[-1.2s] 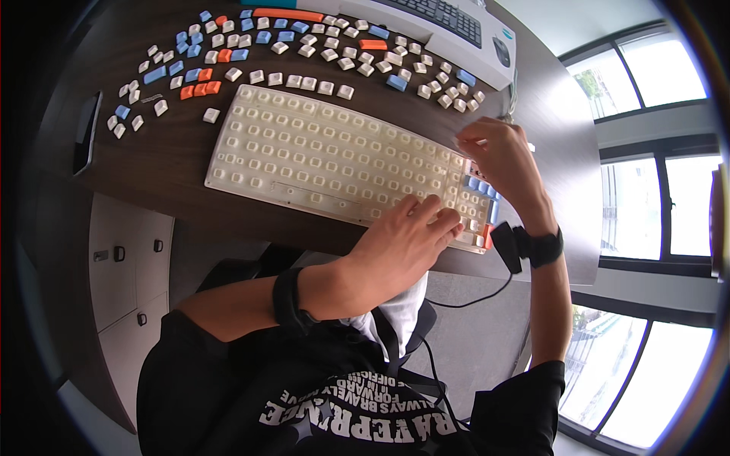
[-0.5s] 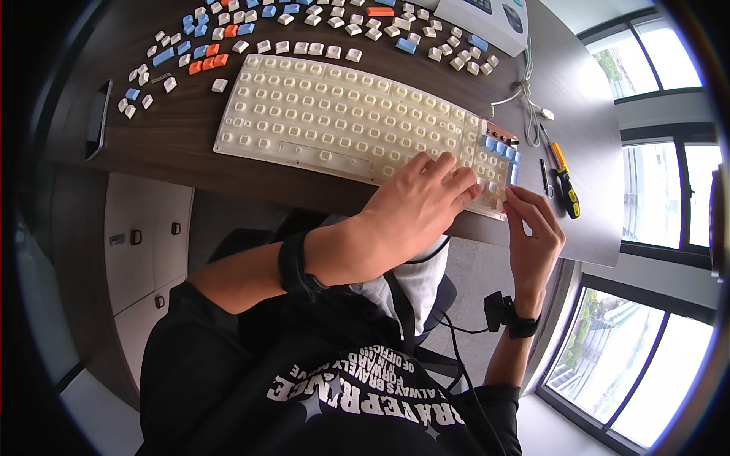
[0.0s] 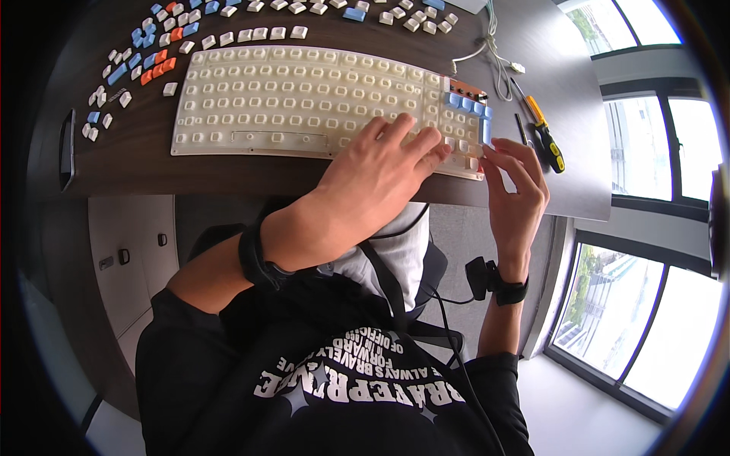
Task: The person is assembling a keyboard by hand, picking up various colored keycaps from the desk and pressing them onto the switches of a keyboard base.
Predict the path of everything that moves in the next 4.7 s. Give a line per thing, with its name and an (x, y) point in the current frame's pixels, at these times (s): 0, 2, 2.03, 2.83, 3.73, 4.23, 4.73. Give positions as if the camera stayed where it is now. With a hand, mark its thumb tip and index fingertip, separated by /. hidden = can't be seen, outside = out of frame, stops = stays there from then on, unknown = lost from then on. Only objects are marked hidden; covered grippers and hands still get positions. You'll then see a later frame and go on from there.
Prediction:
white keycap: (244, 35) (244, 35) (244, 35) (266, 27) hidden hidden hidden
left hand: (405, 166)/(441, 146) (222, 51)/(234, 28) (216, 47)/(228, 25) (260, 33)/(257, 23) (434, 129)/(436, 120) (429, 131)/(431, 126) (435, 137)/(440, 131)
right hand: (484, 161)/(486, 151) (482, 188)/(477, 164) (481, 188)/(476, 164) (475, 183)/(470, 164) (464, 187)/(465, 167) stops

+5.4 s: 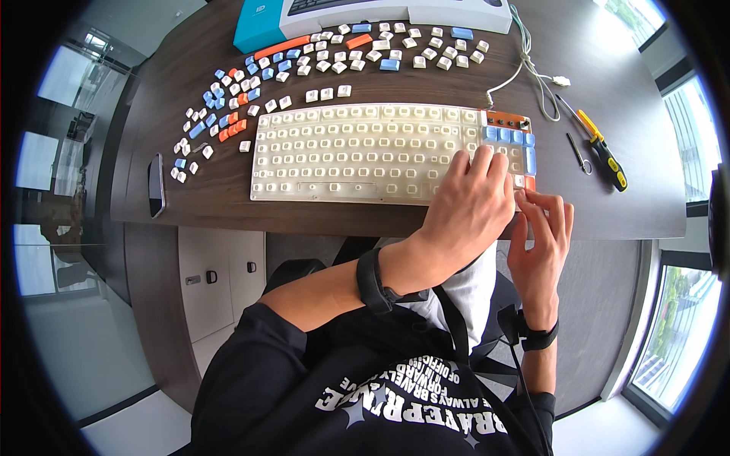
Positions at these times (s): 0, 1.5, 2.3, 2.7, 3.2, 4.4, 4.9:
white keycap: (285, 103) (286, 100) (488, 156) hidden hidden hidden (496, 161)
left hand: (492, 191)/(487, 185) (280, 106)/(274, 100) (473, 164)/(469, 152) (484, 167)/(486, 158) (497, 162)/(492, 159) (503, 196)/(499, 182) (473, 180)/(495, 165)
right hand: (526, 219)/(519, 196) (529, 220)/(522, 199) (523, 219)/(519, 196) (516, 229)/(515, 196) (517, 228)/(515, 194) (525, 228)/(519, 197) (514, 229)/(515, 196)

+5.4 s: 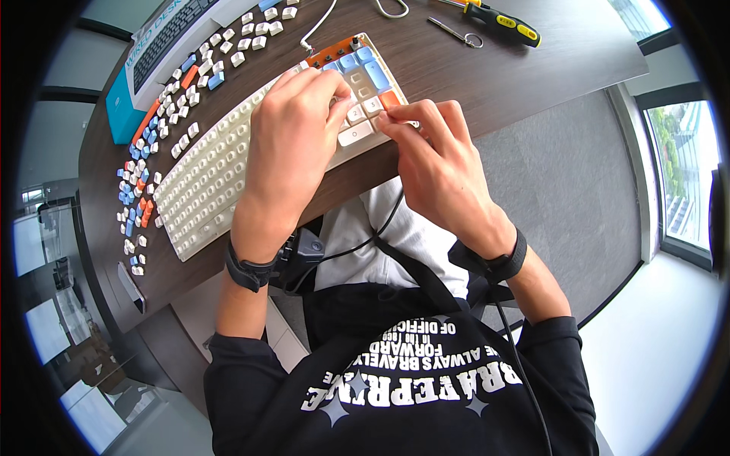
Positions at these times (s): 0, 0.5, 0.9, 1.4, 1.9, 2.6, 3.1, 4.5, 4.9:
white keycap: (157, 178) (157, 178) (157, 178) (157, 178) (157, 178) (157, 177) hidden (364, 88) (366, 94)
left hand: (345, 105)/(337, 101) (345, 130)/(353, 112) (347, 101)/(337, 97) (344, 112)/(347, 103) (364, 128)/(357, 105) (154, 169)/(146, 161) (165, 172)/(161, 165) (366, 90)/(363, 76) (371, 95)/(364, 82)
right hand: (409, 153)/(386, 125) (411, 151)/(385, 123) (412, 149)/(384, 122) (412, 146)/(383, 123) (421, 142)/(392, 115) (432, 136)/(404, 111) (429, 142)/(404, 115) (412, 149)/(386, 120) (412, 152)/(386, 123)

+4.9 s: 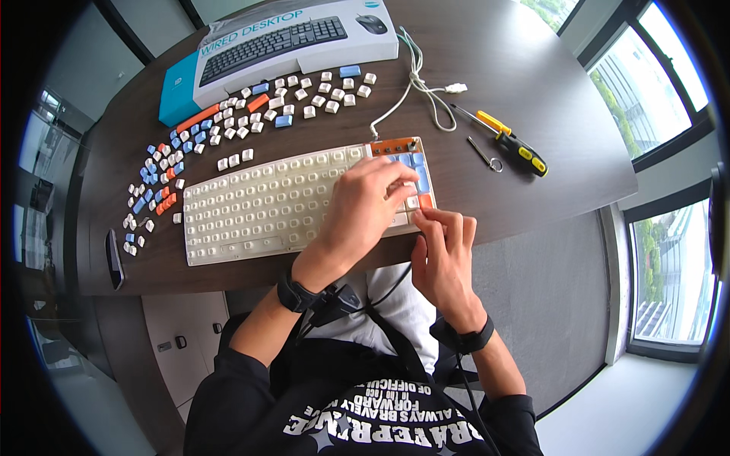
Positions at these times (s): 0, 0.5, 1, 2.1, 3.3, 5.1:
white keycap: (248, 155) (248, 155) (248, 155) (248, 155) (376, 174) (380, 175)
left hand: (411, 188)/(410, 177) (415, 186)/(416, 176) (414, 193)/(415, 189) (405, 221)/(410, 184) (374, 179)/(369, 166) (374, 179)/(372, 168)

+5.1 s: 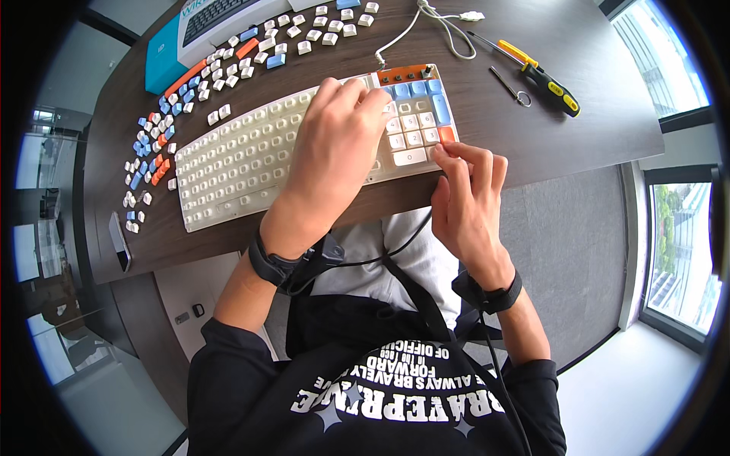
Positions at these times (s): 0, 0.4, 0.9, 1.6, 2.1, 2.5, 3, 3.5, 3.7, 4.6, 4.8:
white keycap: (225, 111) (225, 111) (225, 111) (231, 111) (315, 101) (407, 106) (405, 106) (404, 107) (406, 107) hidden hidden
left hand: (383, 114)/(380, 102) (378, 122)/(377, 113) (367, 136)/(380, 104) (225, 115)/(220, 105) (307, 109)/(301, 96) (406, 111)/(400, 100) (397, 111)/(401, 100) (397, 114)/(399, 99) (397, 115)/(399, 102) (412, 127)/(406, 130) (417, 140)/(408, 144)

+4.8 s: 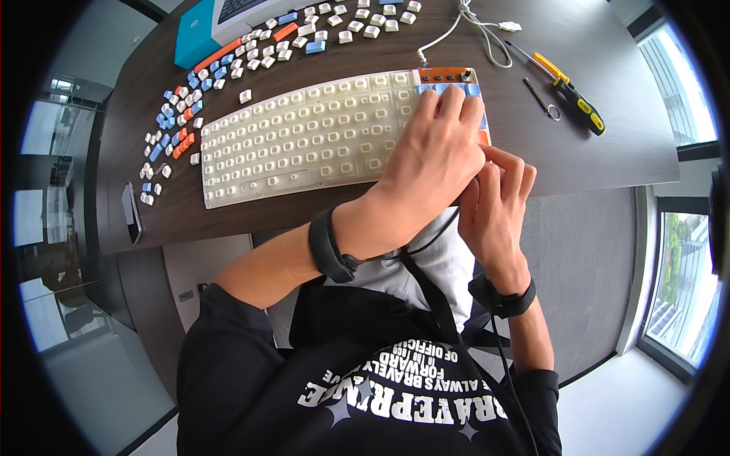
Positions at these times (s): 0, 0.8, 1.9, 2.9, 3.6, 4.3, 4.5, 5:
white keycap: (245, 96) (250, 95) (455, 106) (459, 105) (454, 102) (449, 98) (450, 101) hidden
left hand: (449, 142)/(440, 144) (249, 97)/(243, 87) (457, 112)/(452, 97) (460, 112)/(455, 104) (465, 111)/(459, 104) (448, 104)/(449, 88) (447, 106)/(446, 92) (454, 115)/(452, 104)
right hand: (478, 188)/(468, 152) (546, 151)/(517, 145) (522, 142)/(493, 150) (511, 152)/(494, 161) (515, 149)/(499, 165) (506, 153)/(494, 165) (502, 155)/(492, 165) (501, 157)/(491, 167)

